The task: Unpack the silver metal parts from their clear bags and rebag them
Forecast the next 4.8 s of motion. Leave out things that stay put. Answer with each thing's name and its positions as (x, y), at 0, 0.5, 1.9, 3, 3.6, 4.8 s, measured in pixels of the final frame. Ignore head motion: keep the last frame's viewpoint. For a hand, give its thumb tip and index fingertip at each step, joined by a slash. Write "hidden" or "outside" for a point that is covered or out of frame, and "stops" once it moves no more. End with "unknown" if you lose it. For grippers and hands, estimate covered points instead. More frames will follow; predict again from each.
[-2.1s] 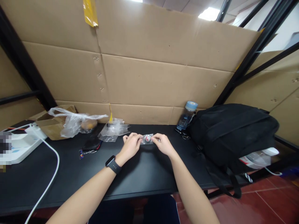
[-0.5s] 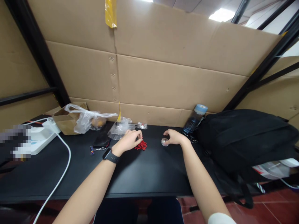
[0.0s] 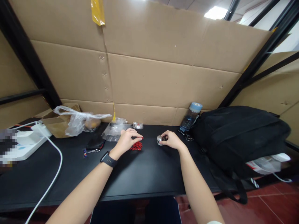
silver metal disc: (160, 139) (146, 135) (147, 140) (150, 143) stops
silver metal disc: hidden hidden hidden (161, 141) (158, 134) (147, 135)
small red plastic pin: hidden (143, 135) hidden (152, 140) (152, 140) hidden
left hand: (142, 138)/(142, 138) (143, 136)/(144, 136) (148, 144)/(150, 138) (141, 147)/(141, 149) (144, 138)/(144, 137) (144, 137)/(145, 137)
right hand: (160, 143)/(161, 137) (146, 142)/(146, 132) (150, 139)/(149, 140) (162, 145)/(160, 138) (159, 139)/(157, 133) (149, 138)/(147, 140)

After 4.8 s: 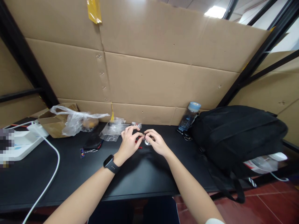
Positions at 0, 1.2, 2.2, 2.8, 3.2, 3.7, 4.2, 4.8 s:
silver metal disc: (147, 142) (152, 151) (155, 129) (147, 133) (146, 133) (146, 133) (146, 136) (152, 133)
silver metal disc: (144, 135) (150, 144) (144, 133) (145, 133) (144, 134) (145, 134) (145, 136) (151, 133)
small red plastic pin: hidden (154, 149) (156, 129) (149, 132) (148, 133) (149, 133) hidden hidden
small red plastic pin: (143, 136) hidden hidden hidden hidden hidden hidden (148, 132)
left hand: (142, 137)/(142, 137) (143, 143)/(152, 142) (143, 133)/(143, 134) (142, 133)/(143, 134) (143, 133)/(143, 135) (143, 134)/(144, 136) (144, 135)/(144, 136) (129, 135)/(130, 134)
right hand: (146, 137)/(145, 140) (155, 149)/(153, 146) (157, 131)/(157, 132) (149, 134)/(149, 135) (149, 134)/(149, 135) (149, 134)/(148, 135) (148, 136)/(147, 130) (151, 133)/(152, 127)

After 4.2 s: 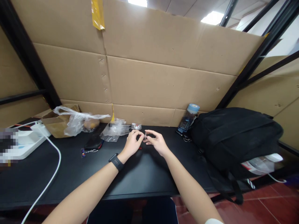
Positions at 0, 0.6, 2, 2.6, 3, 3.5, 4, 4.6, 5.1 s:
silver metal disc: (146, 137) (152, 134) (157, 147) (153, 147) (151, 148) (149, 151) (147, 149) (148, 140) (148, 141)
silver metal disc: (145, 137) (151, 134) (156, 148) (153, 147) (150, 150) (149, 151) (147, 149) (148, 140) (148, 141)
left hand: (143, 135)/(144, 137) (129, 136)/(131, 134) (148, 154)/(152, 151) (145, 163)/(152, 158) (145, 163)/(153, 158) (142, 160)/(151, 157) (142, 153)/(148, 148) (142, 140)/(142, 141) (141, 140)/(145, 139)
right hand: (148, 137)/(147, 131) (151, 134)/(152, 128) (156, 155)/(157, 149) (152, 153)/(153, 149) (153, 153)/(150, 148) (151, 144)/(149, 138) (149, 141)/(148, 136) (152, 142)/(152, 143) (154, 141)/(150, 137)

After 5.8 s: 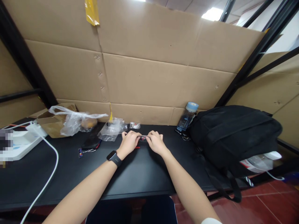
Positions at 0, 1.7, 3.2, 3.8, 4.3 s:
small clear plastic bag: (143, 138) (146, 125) stops
silver metal disc: hidden (156, 141) (143, 135) stops
left hand: (139, 137)/(142, 138) (136, 147)/(138, 144) (141, 135)/(142, 136) stops
right hand: (147, 137)/(147, 140) (148, 127)/(149, 125) (142, 142)/(144, 135) (142, 143)/(145, 135) (142, 142)/(144, 138)

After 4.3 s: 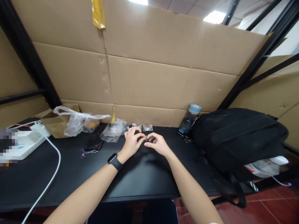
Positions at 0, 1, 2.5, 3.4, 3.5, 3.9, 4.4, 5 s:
silver metal disc: (147, 138) (149, 138) (150, 151) stops
silver metal disc: hidden hidden (159, 142) (155, 133) (151, 133) (145, 135) (145, 136) (147, 137)
small red plastic pin: hidden (146, 140) (152, 151) stops
left hand: (144, 138)/(145, 138) (147, 147)/(150, 134) (134, 146)/(135, 145) (141, 137)/(142, 139) (142, 136)/(142, 137) (143, 136)/(144, 136) stops
right hand: (144, 144)/(147, 140) (150, 141)/(149, 142) (160, 146)/(156, 139) (156, 138)/(155, 133) (153, 138)/(153, 132) (145, 141)/(147, 135) (144, 142)/(147, 137) (147, 138)/(147, 139)

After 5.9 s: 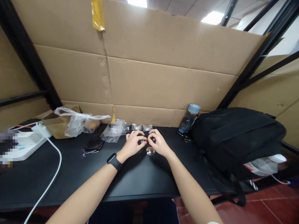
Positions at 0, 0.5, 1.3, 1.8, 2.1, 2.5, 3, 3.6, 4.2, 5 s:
silver metal disc: (150, 151) (149, 151) (146, 137) (147, 138) (146, 139) (146, 138) (147, 138) (150, 135) (157, 132) (157, 144)
silver metal disc: (146, 141) (140, 140) (145, 137) (145, 138) (145, 139) (145, 138) (146, 138) (150, 135) (156, 132) (156, 145)
small clear plastic bag: hidden hidden hidden hidden hidden hidden hidden hidden (131, 126) (147, 141)
small red plastic pin: (152, 151) (151, 145) (149, 136) hidden hidden hidden (150, 138) (153, 136) (160, 133) (160, 143)
small red plastic pin: (146, 141) (145, 139) (142, 136) (142, 136) (142, 137) (142, 137) (143, 137) (146, 135) (153, 132) hidden
left hand: (146, 142)/(147, 141) (144, 140)/(145, 140) (144, 136)/(144, 137) (144, 138)/(145, 138) (143, 138)/(145, 138) (144, 138)/(145, 138) (145, 138)/(145, 138) (128, 136)/(131, 130) (130, 132)/(131, 133) (148, 156)/(149, 151)
right hand: (149, 140)/(148, 140) (152, 149)/(151, 150) (148, 137)/(148, 138) (147, 137)/(146, 133) (146, 141)/(146, 133) (147, 138)/(145, 131) (146, 144)/(146, 131) (148, 139)/(152, 134) (155, 135)/(157, 130) (159, 149)/(157, 145)

